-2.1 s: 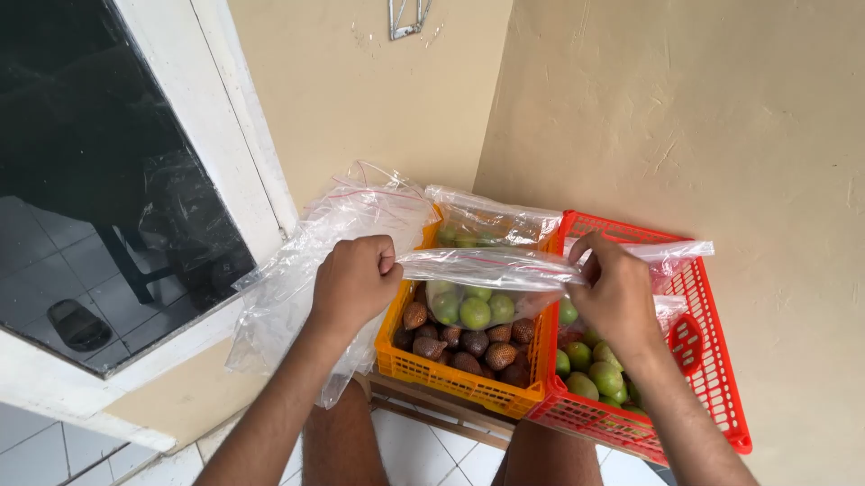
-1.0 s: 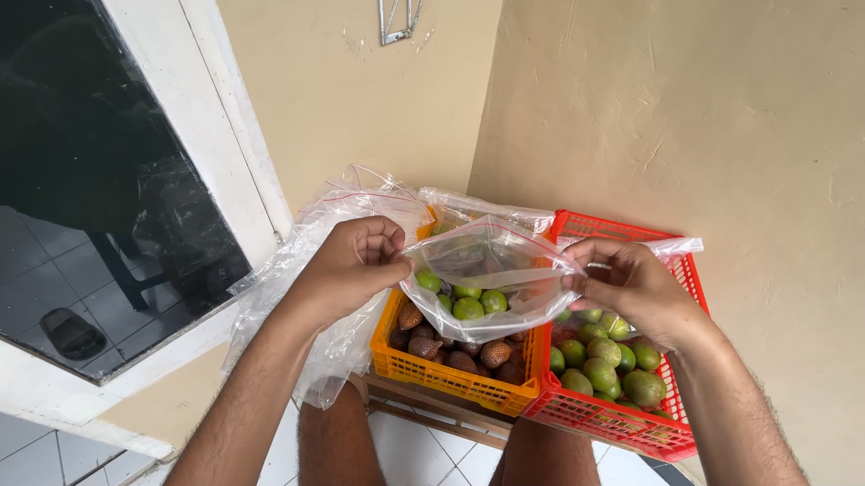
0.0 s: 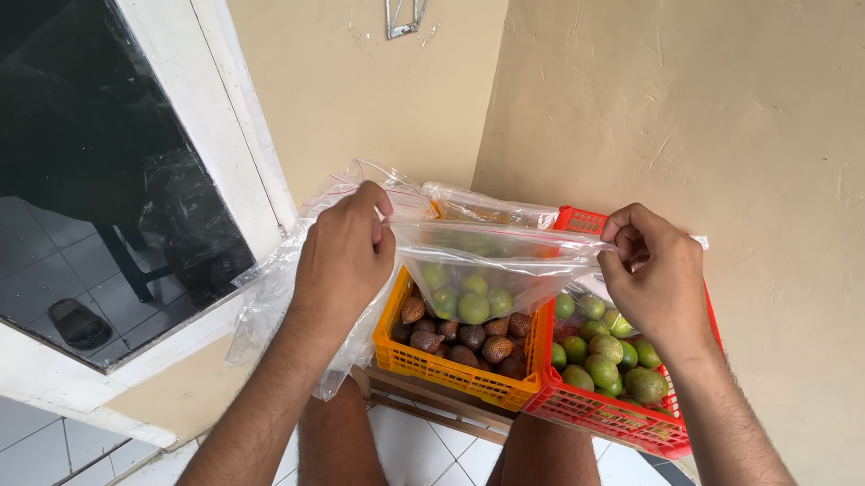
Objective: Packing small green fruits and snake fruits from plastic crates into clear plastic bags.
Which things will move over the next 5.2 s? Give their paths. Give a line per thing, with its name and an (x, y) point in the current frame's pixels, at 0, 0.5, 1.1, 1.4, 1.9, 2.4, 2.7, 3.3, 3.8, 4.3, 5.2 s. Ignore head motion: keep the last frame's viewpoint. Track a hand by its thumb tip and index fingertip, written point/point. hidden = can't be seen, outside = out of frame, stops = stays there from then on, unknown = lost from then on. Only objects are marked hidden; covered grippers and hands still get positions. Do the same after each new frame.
clear zip bag of green fruits: (484, 270) (492, 266) (495, 286) (496, 286) (501, 285) (503, 268) (500, 255) (485, 251) (467, 279) (474, 273) (484, 279)
left hand: (374, 234)/(382, 218) (391, 236)/(396, 222) (375, 244)/(378, 230) (380, 257)/(418, 257) (347, 253)/(352, 231) (405, 229)/(398, 229) (397, 211)/(404, 208) (389, 201)/(383, 174) (441, 311)/(432, 276) (422, 300)/(415, 270) (375, 278)/(371, 262)
right hand: (615, 258)/(607, 246) (605, 275)/(591, 252) (636, 298)/(619, 279) (637, 311)/(597, 296) (693, 295)/(674, 285) (673, 263)/(659, 243) (660, 229)/(660, 223) (505, 308)/(523, 263) (497, 335)/(504, 279) (535, 310)/(535, 288) (615, 285)/(612, 279)

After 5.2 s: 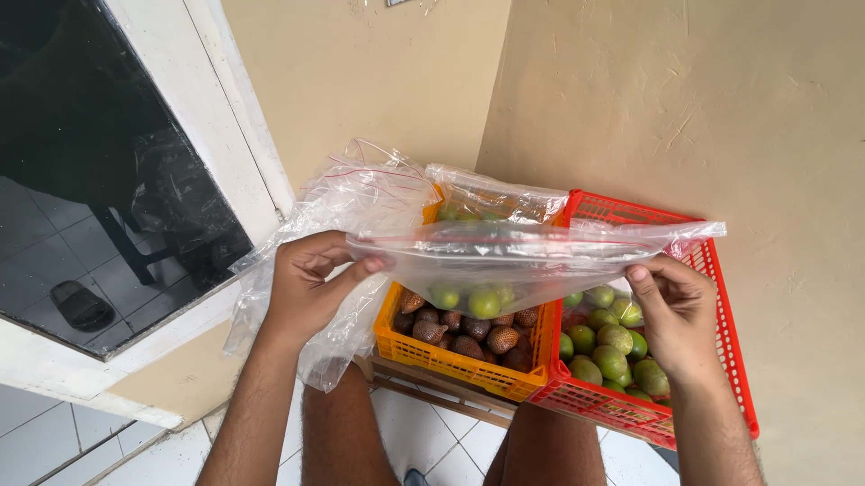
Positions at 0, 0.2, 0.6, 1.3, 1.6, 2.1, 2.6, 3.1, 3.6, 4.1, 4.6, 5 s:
clear zip bag of green fruits: (493, 267) (491, 270) (493, 271) (493, 267) (494, 265) (474, 284) (477, 282) (512, 278) (501, 302) (481, 319) (495, 298) (490, 268)
left hand: (380, 267)/(375, 249) (374, 257)/(367, 240) (367, 245)/(364, 231) (392, 249)/(382, 217) (421, 266)/(413, 242) (421, 272)/(411, 240) (435, 326)/(402, 211) (419, 275)/(432, 278) (448, 302)/(436, 266) (448, 286)/(436, 284) (452, 284)/(461, 264) (408, 275)/(409, 254)
right hand: (633, 273)/(629, 267) (639, 274)/(638, 261) (653, 264)/(661, 257) (611, 255)/(631, 229) (454, 283)/(470, 254) (438, 283)/(426, 261) (569, 297)/(545, 266) (579, 316)/(571, 299) (516, 324)/(496, 290) (518, 282)/(499, 287) (492, 313)/(511, 243) (590, 253)/(595, 250)

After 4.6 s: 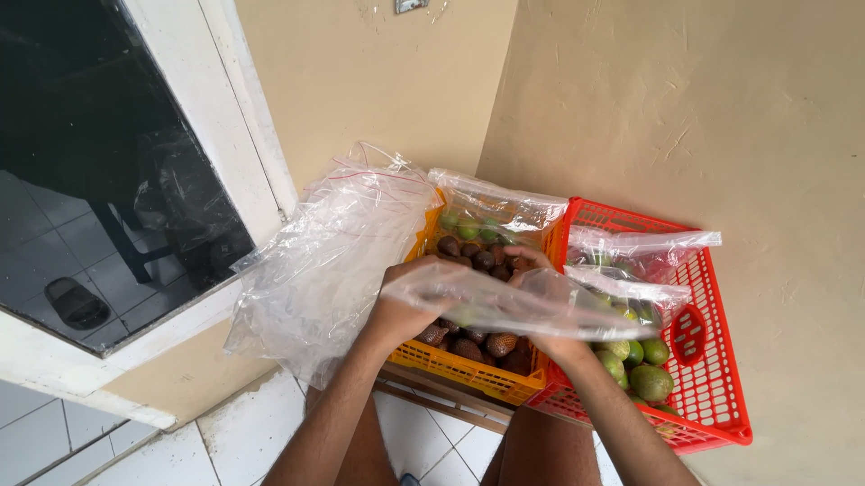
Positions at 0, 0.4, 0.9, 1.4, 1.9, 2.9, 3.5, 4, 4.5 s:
clear zip bag of green fruits: (497, 305) (494, 275) (504, 273) (509, 274) (498, 274) (476, 288) (483, 288) (476, 295) (490, 297)
left hand: (455, 290)/(465, 270) (413, 280)/(414, 260) (389, 260)/(392, 244) (411, 262)/(410, 243) (439, 255)/(443, 238) (443, 275)/(444, 270) (441, 273)/(443, 269) (446, 275)/(455, 267) (436, 274)/(440, 269)
right hand: (494, 319)/(513, 251) (591, 261)/(596, 259) (648, 251)/(644, 238) (683, 235)/(673, 236) (519, 271)/(540, 245) (460, 275)/(462, 258) (486, 266)/(489, 254) (478, 274)/(473, 259) (505, 277)/(507, 265)

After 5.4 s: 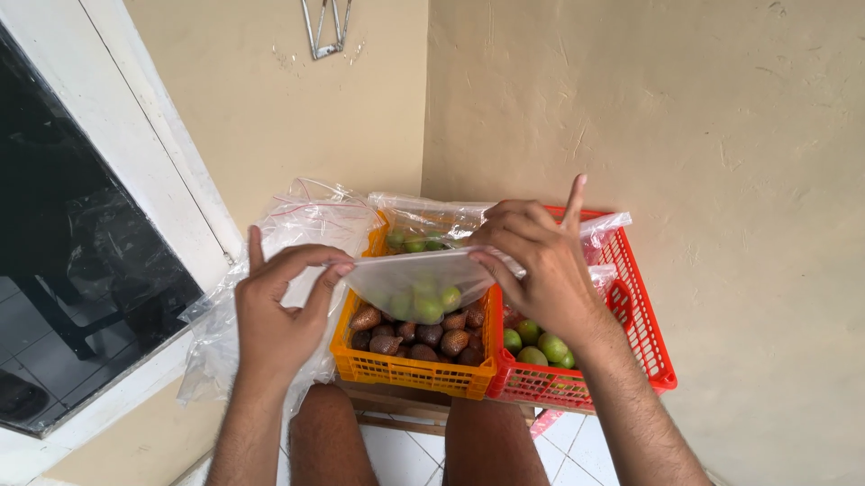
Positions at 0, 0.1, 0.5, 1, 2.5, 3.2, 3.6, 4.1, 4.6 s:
clear zip bag of green fruits: (426, 282) (424, 284) (425, 283) (425, 281) (402, 298) (426, 282) (426, 281) (406, 305) (422, 293)
left hand: (336, 266)/(345, 265) (341, 268)/(347, 268) (332, 266)/(338, 265) (323, 262)/(327, 263) (329, 283)/(328, 286) (317, 262)/(313, 261) (327, 258)/(325, 256) (365, 295)/(377, 294) (315, 278)/(311, 272)
right hand: (474, 255)/(476, 248) (483, 253)/(483, 251) (501, 255)/(503, 249) (528, 247)/(530, 249) (441, 276)/(442, 268) (538, 254)/(538, 249) (521, 269)/(531, 218) (422, 301)/(415, 291) (536, 273)/(535, 267)

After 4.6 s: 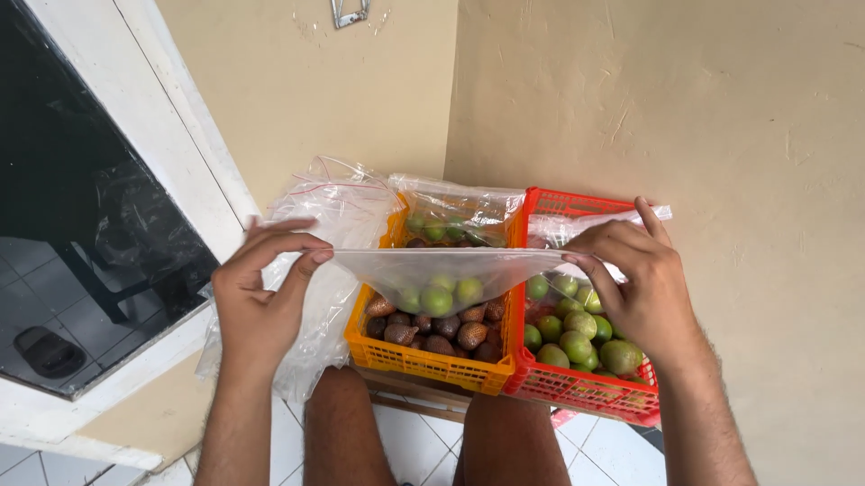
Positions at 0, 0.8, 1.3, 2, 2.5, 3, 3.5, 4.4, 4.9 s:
clear zip bag of green fruits: (443, 278) (439, 250) (440, 255) (437, 255) (439, 264) (447, 271) (446, 280) (440, 282) (434, 286)
left hand: (330, 257)/(326, 251) (311, 222)/(315, 232) (334, 238)/(339, 232) (354, 270)/(349, 231) (340, 230)/(346, 220) (364, 257)/(365, 254) (355, 260)/(377, 258) (362, 262)/(375, 266) (366, 273)/(373, 276)
right hand: (571, 262)/(571, 256) (577, 217)/(582, 213) (562, 237)/(567, 227) (539, 251)/(546, 212) (538, 234)/(542, 213) (537, 252)/(538, 244) (537, 252)/(525, 251) (523, 253)/(509, 252) (504, 269)/(497, 260)

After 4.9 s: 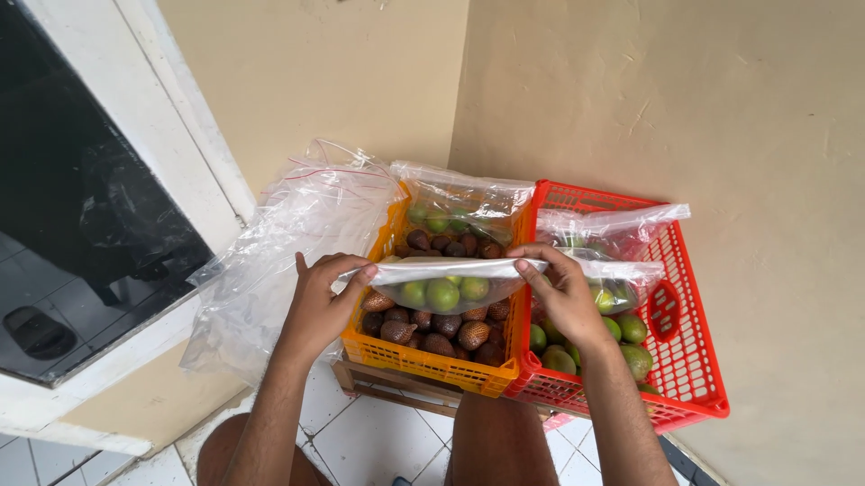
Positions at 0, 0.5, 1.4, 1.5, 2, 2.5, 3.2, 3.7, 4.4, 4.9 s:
clear zip bag of green fruits: (443, 285) (443, 281) (441, 277) (435, 276) (439, 253) (623, 186) (601, 230) (601, 233) (599, 241) (586, 244)
left hand: (371, 270)/(379, 273) (387, 292)/(386, 272) (380, 284)/(380, 277) (380, 284)/(381, 277) (392, 249)/(374, 212) (418, 254)/(398, 228) (412, 250)/(399, 232) (411, 252)/(399, 234) (408, 253)/(400, 238) (410, 255)/(409, 250)
right hand: (520, 268)/(511, 258) (501, 285)/(503, 261) (504, 277)/(495, 258) (465, 295)/(454, 257) (409, 257)/(427, 247) (606, 168)/(623, 153) (572, 214)/(580, 182) (586, 207)/(572, 200) (622, 215)/(618, 231) (604, 226)/(601, 227)

